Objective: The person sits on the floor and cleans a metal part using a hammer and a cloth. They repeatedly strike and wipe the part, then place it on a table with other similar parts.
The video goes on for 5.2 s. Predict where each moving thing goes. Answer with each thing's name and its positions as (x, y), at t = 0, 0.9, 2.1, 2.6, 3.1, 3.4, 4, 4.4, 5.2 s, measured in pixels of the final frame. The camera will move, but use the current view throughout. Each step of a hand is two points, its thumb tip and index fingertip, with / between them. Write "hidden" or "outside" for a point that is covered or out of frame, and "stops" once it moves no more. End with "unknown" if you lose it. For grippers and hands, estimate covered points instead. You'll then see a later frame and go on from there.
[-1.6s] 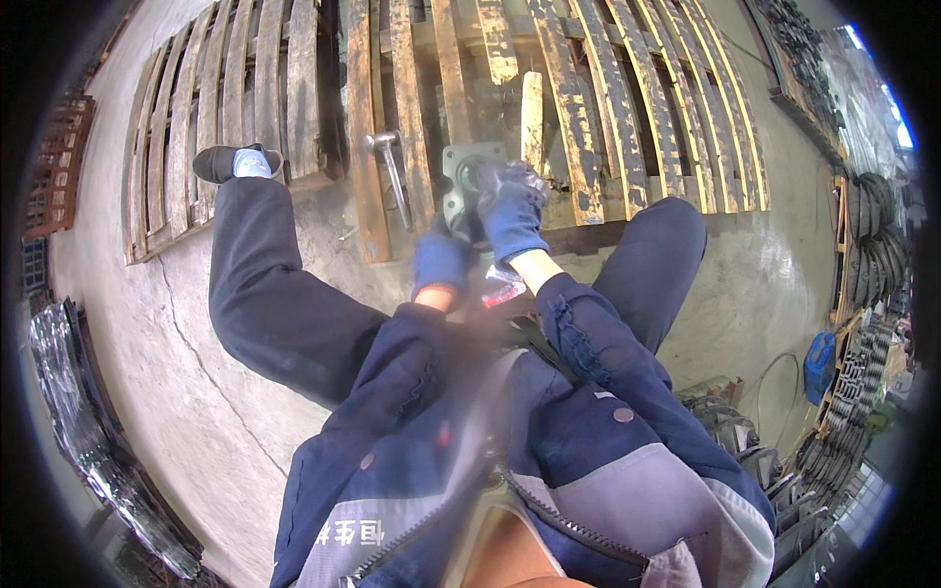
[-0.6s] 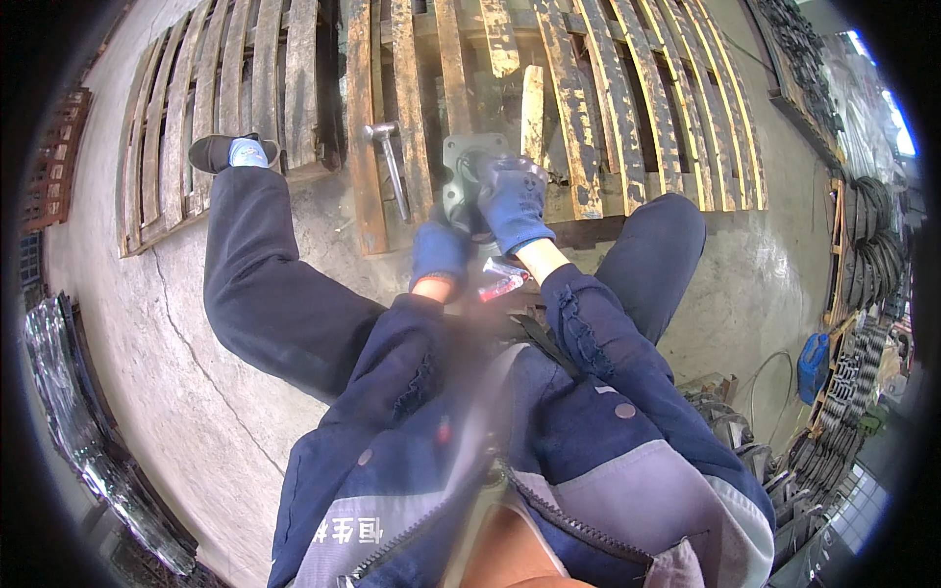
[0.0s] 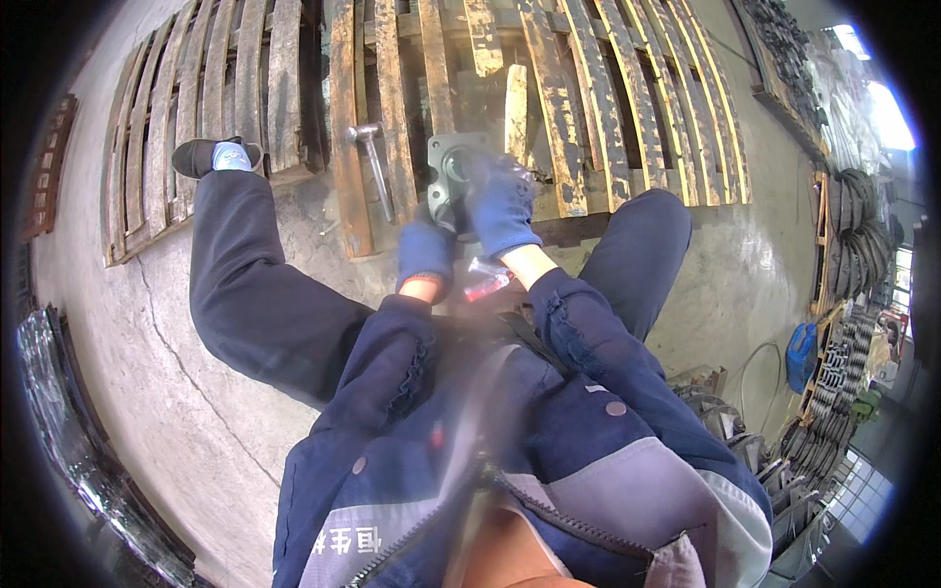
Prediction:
grey cast metal housing with flange: (459, 182) (457, 180) (455, 160) (456, 165) (455, 154) (434, 151) (420, 151) stops
small thin metal scraper blade: hidden hidden (552, 170) (673, 115) (526, 105) (473, 113) (447, 114) stops
left hand: (445, 209)/(431, 213) (445, 206)/(433, 210) (445, 166)/(436, 156) (446, 160)/(433, 142) (474, 175)/(458, 156) (440, 179)/(427, 156) (424, 179)/(410, 154) stops
right hand: (474, 178)/(474, 168) (464, 184)/(466, 174) (542, 181)/(532, 176) (670, 141)/(650, 128) (546, 109)/(532, 105) (494, 107)/(475, 103) (451, 100)/(443, 103) (448, 102)/(432, 109) (446, 100)/(445, 107)

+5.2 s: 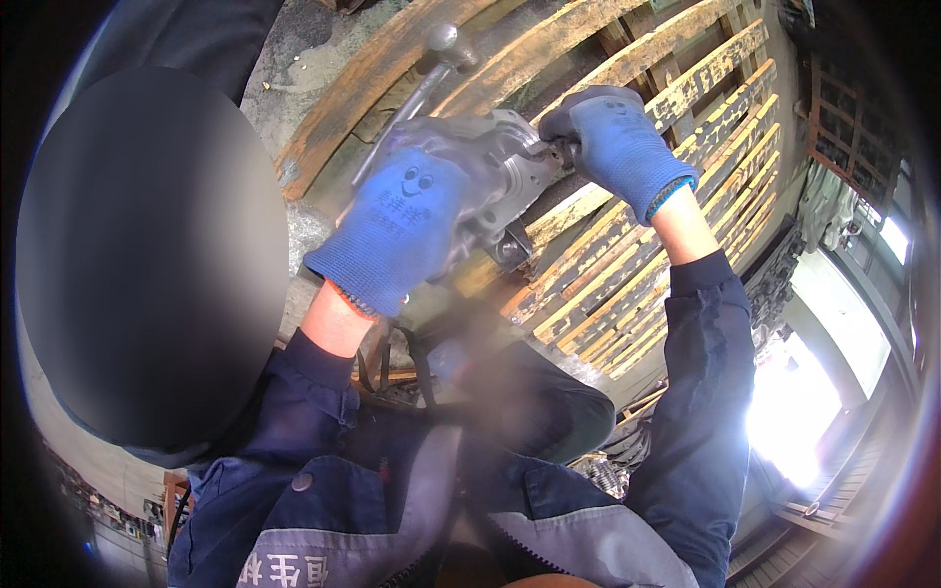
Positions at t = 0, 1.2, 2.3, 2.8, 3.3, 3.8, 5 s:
grey cast metal housing with flange: (497, 179) (498, 179) (499, 179) (500, 178) (498, 177) (502, 172) (439, 202)
small thin metal scraper blade: (540, 148) (540, 141) hidden hidden (529, 138) (567, 153) hidden
left hand: (462, 213)/(482, 170) (464, 208)/(477, 163) (468, 212)/(483, 171) (464, 218)/(473, 172) (474, 216)/(488, 174) (487, 243)/(507, 218) (406, 289)/(380, 205)
right hand: (571, 137)/(557, 133) (561, 131)/(548, 125) (562, 135)/(562, 126) (558, 128)/(561, 117) (560, 136)/(536, 123) (590, 162)/(582, 146) (449, 246)/(470, 234)

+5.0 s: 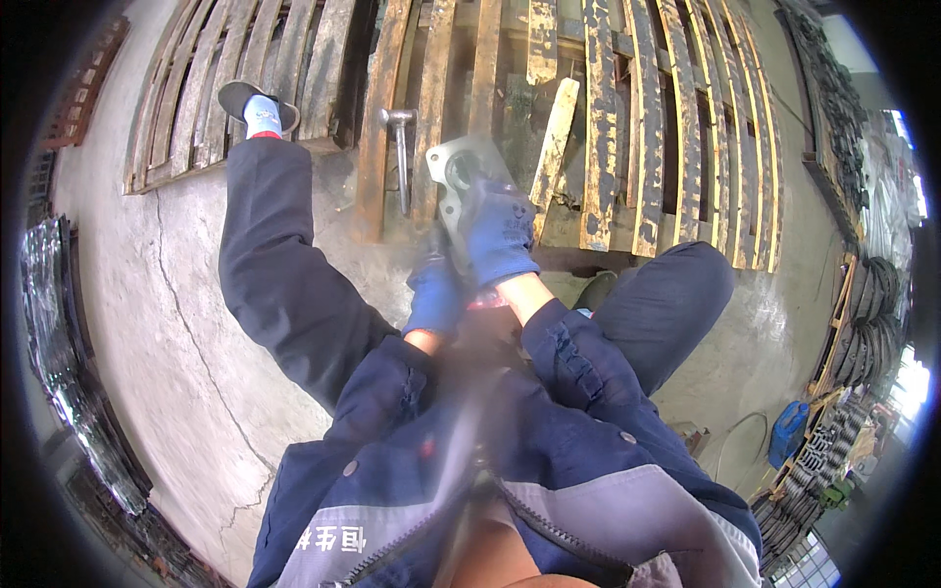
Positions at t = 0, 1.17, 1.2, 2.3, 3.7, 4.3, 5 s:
left hand: (485, 268)/(436, 227) (455, 263)/(440, 215) (452, 263)/(438, 213) (476, 264)/(447, 218) (475, 267)/(448, 227) (462, 273)/(441, 218) (459, 275)/(442, 227)
right hand: (467, 206)/(478, 193) (477, 205)/(474, 191) (478, 205)/(476, 191) (475, 189)/(477, 180) (466, 189)/(473, 182) (476, 181)/(480, 171) (471, 178)/(482, 171)

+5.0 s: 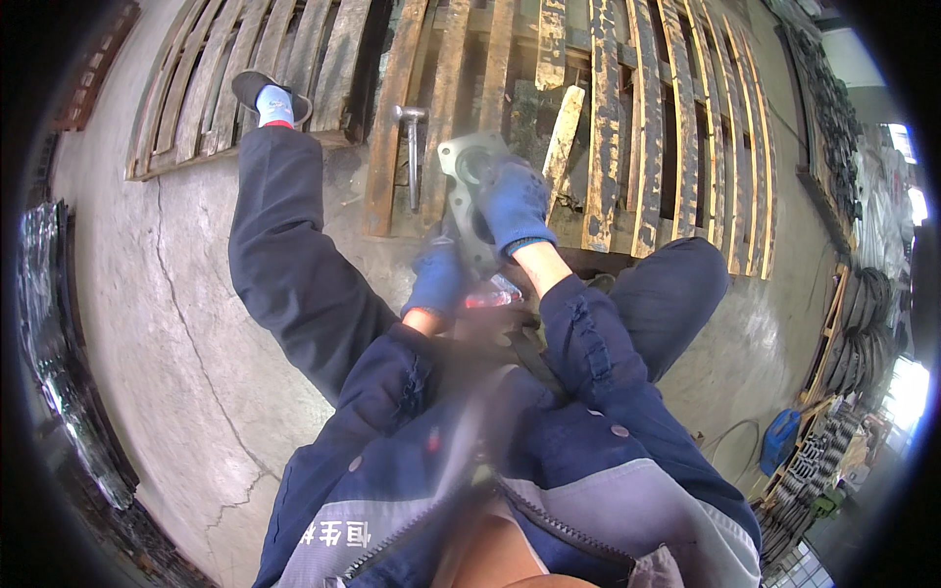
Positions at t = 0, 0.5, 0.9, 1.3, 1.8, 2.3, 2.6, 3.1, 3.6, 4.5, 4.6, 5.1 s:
grey cast metal housing with flange: (472, 198) (480, 187) (466, 179) (455, 188) (466, 191) (776, 271) hidden hidden hidden hidden hidden hidden
small thin metal scraper blade: hidden (599, 174) (630, 178) (657, 182) (687, 187) (840, 293) hidden hidden hidden hidden hidden hidden
left hand: (464, 271)/(448, 224) (517, 270)/(502, 218) (494, 242)/(482, 223) (488, 256)/(468, 237) (489, 247)/(486, 229) (787, 445)/(782, 389) unknown
right hand: (482, 175)/(491, 169) (597, 197)/(587, 191) (737, 237)/(709, 213) (717, 172)/(697, 163) (662, 187)/(641, 186) (746, 406)/(768, 338) unknown

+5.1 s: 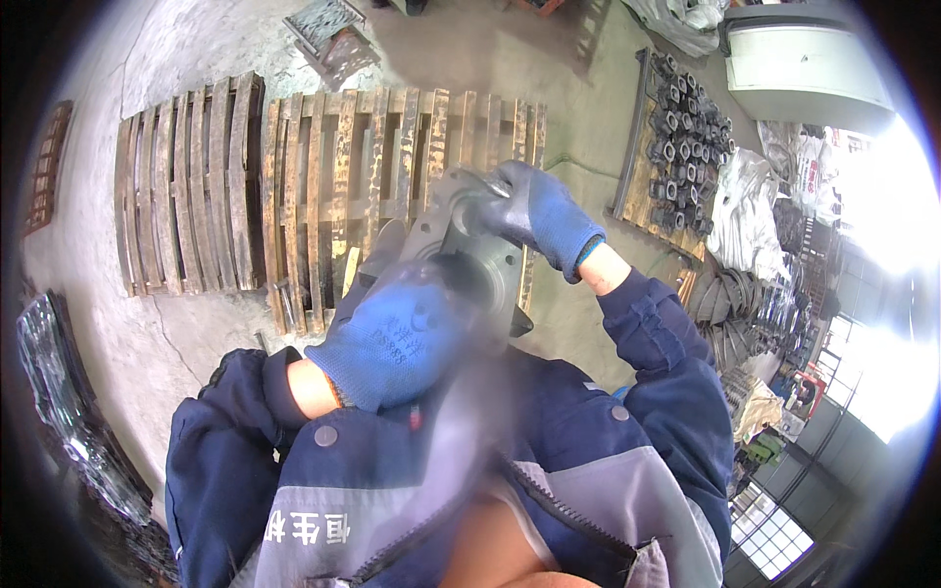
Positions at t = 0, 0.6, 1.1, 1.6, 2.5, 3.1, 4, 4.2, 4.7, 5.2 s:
grey cast metal housing with flange: (470, 253) (484, 254) (488, 258) (491, 254) (504, 257) (512, 272) (501, 268) (500, 268) (496, 258) (494, 257)
small thin metal scraper blade: (496, 188) (505, 180) (534, 151) (510, 179) (541, 217) (550, 241) (563, 238) (542, 239) stops
left hand: (446, 337)/(448, 328) (467, 344)/(471, 330) (460, 346)/(466, 330) (458, 350)/(471, 325) (475, 349)/(481, 332) (481, 358)/(483, 348) (467, 357)/(469, 344) (473, 352)/(475, 340) (471, 347)/(471, 333) (474, 342)/(475, 327)
right hand: (488, 205)/(504, 197) (493, 197)/(512, 185) (518, 175)/(514, 151) (494, 186)/(512, 158) (542, 230)/(543, 205) (542, 248)/(542, 225) (553, 237)/(544, 214) (532, 239)/(524, 212) (537, 233)/(531, 217) (531, 230)/(529, 213)

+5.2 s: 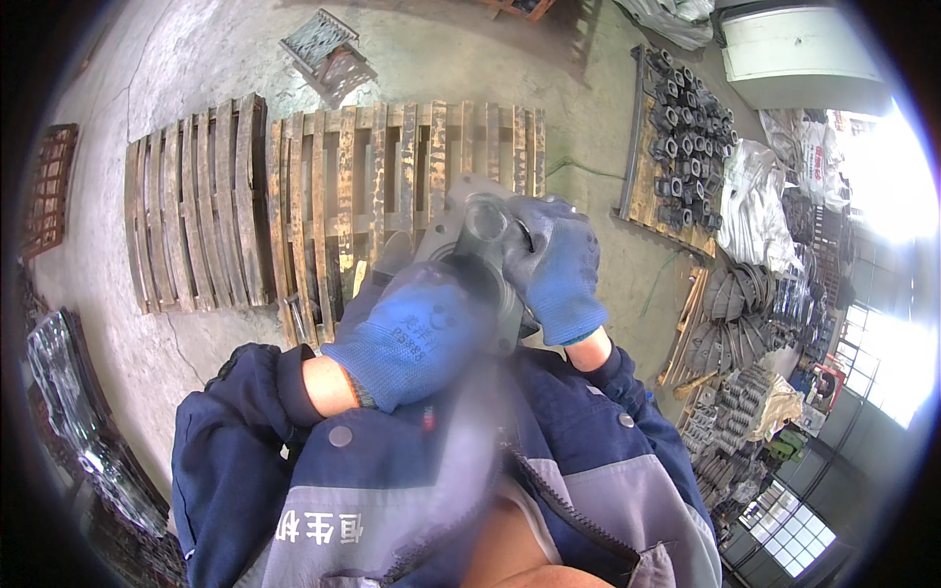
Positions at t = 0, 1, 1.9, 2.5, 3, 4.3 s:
grey cast metal housing with flange: (475, 257) (482, 259) (490, 260) (504, 267) (506, 265) (496, 270)
small thin metal scraper blade: (523, 232) (531, 231) (563, 197) (531, 221) (518, 215) (512, 216)
left hand: (459, 343)/(459, 327) (462, 342)/(463, 329) (458, 343)/(464, 325) (456, 339)/(465, 327) (476, 346)/(482, 337) (472, 345)/(472, 336)
right hand: (512, 228)/(510, 211) (513, 223)/(513, 216) (548, 204)/(554, 169) (567, 219)/(552, 209) (565, 221)/(540, 206) (551, 229)/(526, 217)

